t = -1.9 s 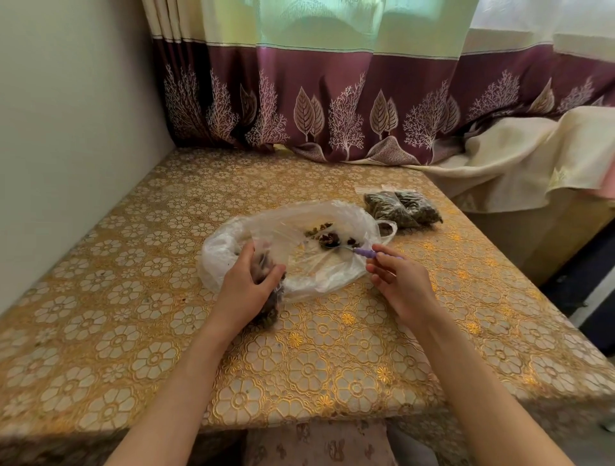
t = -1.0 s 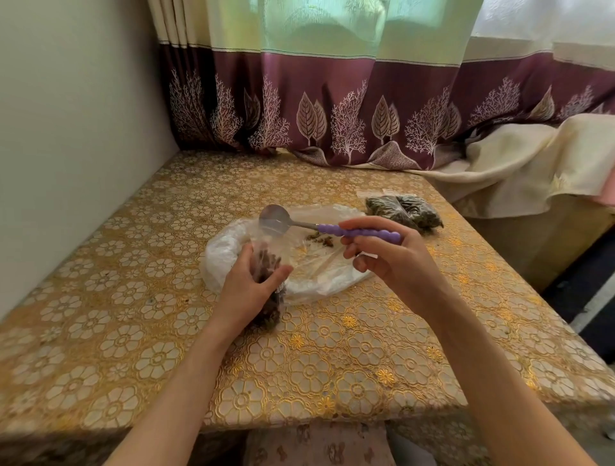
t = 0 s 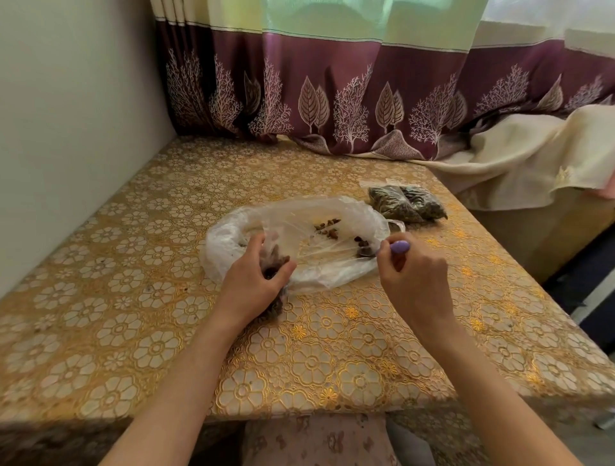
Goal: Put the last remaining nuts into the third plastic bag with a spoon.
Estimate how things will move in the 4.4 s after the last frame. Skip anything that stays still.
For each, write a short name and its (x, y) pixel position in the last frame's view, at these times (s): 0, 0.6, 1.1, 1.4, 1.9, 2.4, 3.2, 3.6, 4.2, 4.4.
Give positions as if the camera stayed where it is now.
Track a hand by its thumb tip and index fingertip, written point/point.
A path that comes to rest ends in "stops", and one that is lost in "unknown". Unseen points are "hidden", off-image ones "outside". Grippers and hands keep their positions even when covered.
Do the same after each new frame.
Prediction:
metal spoon with purple handle: (383, 250) (374, 245) (375, 248) (373, 239) (372, 242) (373, 246) (364, 209) (371, 232) (341, 225) (355, 225)
small open zip bag of nuts: (271, 276) (271, 276) (271, 278) (272, 276) (272, 276) (270, 275) (266, 267) (267, 260) stops
right hand: (383, 242)/(383, 249) (378, 239)/(375, 242) (380, 243)/(375, 245) (376, 235)/(371, 233) (385, 251)/(379, 236) (392, 252)/(385, 241) (388, 213)/(375, 206) (384, 218)/(374, 226) (354, 215)/(342, 222) (368, 217)/(355, 222)

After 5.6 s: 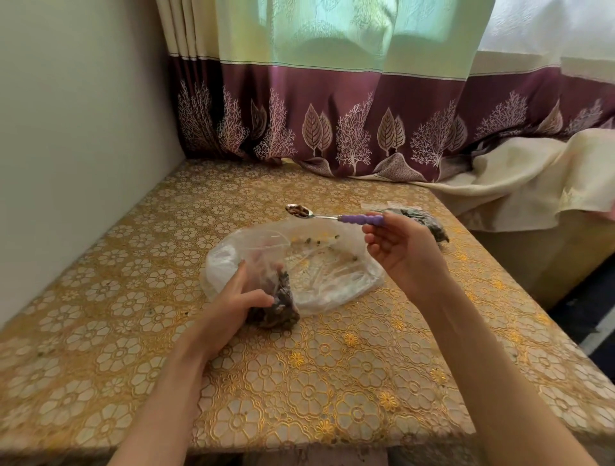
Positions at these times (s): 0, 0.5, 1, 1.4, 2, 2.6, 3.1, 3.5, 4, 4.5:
metal spoon with purple handle: (346, 219) (323, 226) (355, 242) (337, 236) (335, 226) (314, 223) (369, 252) stops
small open zip bag of nuts: (269, 287) (267, 286) (258, 284) stops
left hand: (282, 303)/(279, 250) (288, 284)/(275, 261) (274, 269)/(252, 270) (273, 266)/(255, 261) (274, 266)/(255, 254) (273, 266)/(255, 255) (273, 268)/(254, 246) stops
right hand: (379, 217)/(364, 219) (355, 226)/(336, 218) (372, 234)/(363, 235) (350, 230)/(335, 237) (359, 226)/(350, 224) (347, 224)/(328, 216) (387, 234)/(370, 252) (386, 234)/(370, 247) (381, 249)/(377, 246) (385, 256)/(379, 253)

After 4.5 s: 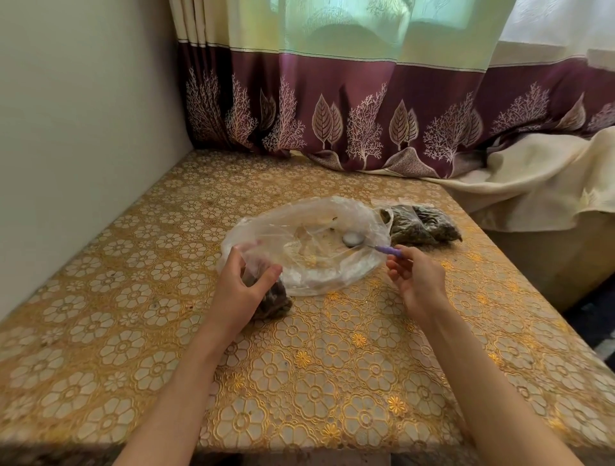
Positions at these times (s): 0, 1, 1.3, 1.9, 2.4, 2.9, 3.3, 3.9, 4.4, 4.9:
metal spoon with purple handle: (381, 249) (371, 248) (368, 237) (368, 241) (376, 224) (335, 217) (382, 217) (373, 293) (344, 240) (299, 243)
small open zip bag of nuts: (266, 282) (266, 283) (266, 284) (266, 284) (266, 281) (264, 282) (236, 265) (204, 267) (208, 262) (209, 270)
large translucent white plastic bag: (307, 247) (307, 247) (307, 247) (307, 247) (307, 247) (307, 247) (307, 247) (309, 257) (315, 271) (315, 271)
left hand: (280, 263)/(264, 238) (277, 264)/(268, 244) (278, 265)/(269, 246) (280, 266)/(269, 246) (288, 271)/(268, 243) (286, 255)/(264, 236) (250, 234)/(245, 227) (217, 233)/(213, 232) (220, 229)/(217, 225) (217, 236)/(225, 239)
right hand: (397, 255)/(391, 251) (372, 254)/(368, 232) (368, 241)/(368, 229) (386, 243)/(371, 247) (398, 223)/(389, 230) (367, 215)/(352, 210) (402, 165)/(387, 191) (322, 252)/(332, 272) (355, 187)/(340, 218) (311, 205)/(303, 233)

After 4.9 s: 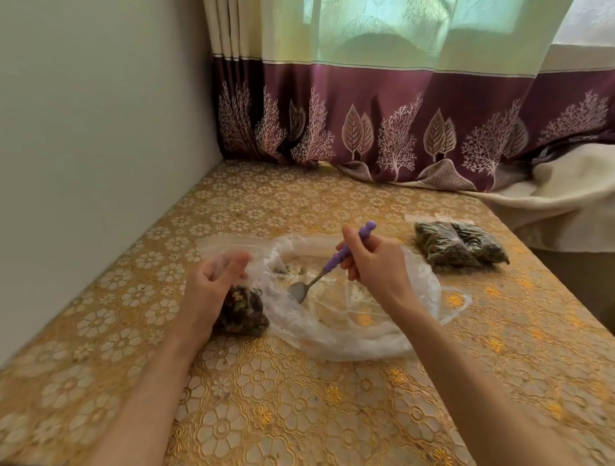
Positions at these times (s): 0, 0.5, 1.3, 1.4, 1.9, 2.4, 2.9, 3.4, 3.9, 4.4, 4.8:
metal spoon with purple handle: (332, 264) (316, 270) (336, 275) (343, 271) (320, 217) (323, 218) (347, 251) (327, 256) (322, 262) (333, 262) (355, 245)
left hand: (248, 258)/(253, 257) (247, 256)/(252, 262) (253, 260)/(256, 259) (251, 260)/(255, 261) (258, 262)/(256, 253) (260, 266)/(255, 254) (256, 260)/(257, 253) stops
right hand: (345, 224)/(336, 254) (332, 245)/(316, 271) (361, 260)/(347, 277) (371, 254)/(355, 271) (358, 192)/(333, 216) (360, 201)/(338, 216) (367, 225)/(349, 251) (352, 234)/(329, 258) (348, 242)/(327, 261) (358, 249)/(341, 262) (389, 226)/(365, 244)

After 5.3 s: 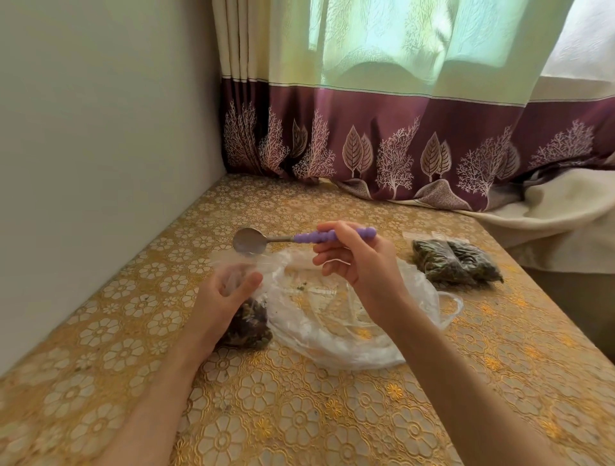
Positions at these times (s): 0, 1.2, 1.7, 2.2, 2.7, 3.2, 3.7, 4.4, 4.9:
metal spoon with purple handle: (304, 238) (378, 288) (386, 299) (388, 299) (407, 277) (497, 322) (463, 272) (446, 263) (481, 294)
small open zip bag of nuts: (243, 306) (204, 269) stops
large translucent white plastic bag: (348, 308) (348, 308) (353, 304) (379, 299) (357, 303) (343, 305) (342, 293) (340, 292) (347, 294)
left hand: (262, 276)/(259, 263) (208, 257)/(166, 240) (282, 264)/(261, 241) (327, 225)/(335, 217) (276, 254)/(273, 244) (365, 316)/(363, 283) (366, 320)/(368, 293) (374, 324)/(348, 271) (373, 319)/(356, 274)
right hand: (334, 222)/(317, 232) (405, 280)/(380, 286) (412, 282)/(386, 297) (408, 283)/(385, 296) (441, 271)/(413, 280) (422, 263)/(439, 277) (422, 234)/(414, 230) (399, 237)/(415, 247) (421, 249)/(438, 238)

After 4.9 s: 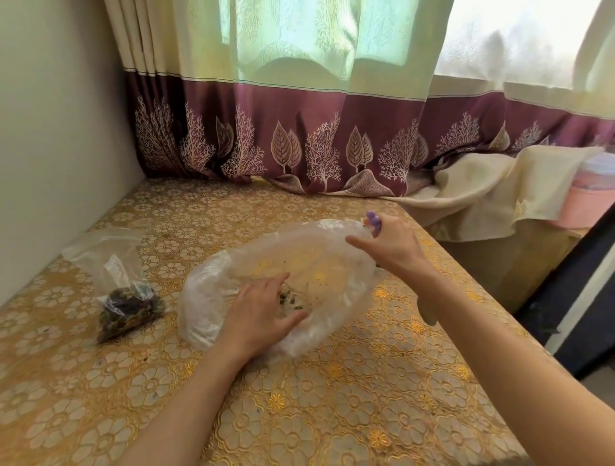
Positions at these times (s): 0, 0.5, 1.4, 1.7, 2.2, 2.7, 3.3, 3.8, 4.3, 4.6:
metal spoon with purple handle: (399, 267) (349, 262) (349, 301) (349, 297) (344, 296) (339, 289) (342, 275) (348, 275) (296, 243) (235, 218)
large translucent white plastic bag: (283, 287) (283, 291) (292, 284) (298, 279) (306, 273) (305, 273) (297, 264) (280, 273) (269, 274) (269, 274)
left hand: (309, 307)/(290, 266) (268, 273)/(268, 258) (233, 220)/(226, 208) (246, 213)/(241, 199) (267, 209)/(263, 192) (262, 208)/(257, 193) (237, 204)/(233, 192) (199, 229)/(196, 225) (105, 245)/(78, 229) (111, 272)/(63, 268)
right hand: (345, 234)/(359, 222) (370, 202)/(353, 235) (369, 263)/(362, 290) (370, 264)/(360, 290) (368, 274)/(351, 293) (364, 270)/(345, 286) (369, 257)/(356, 270) (377, 255)/(361, 274) (332, 218)/(312, 239) (270, 193)/(248, 218)

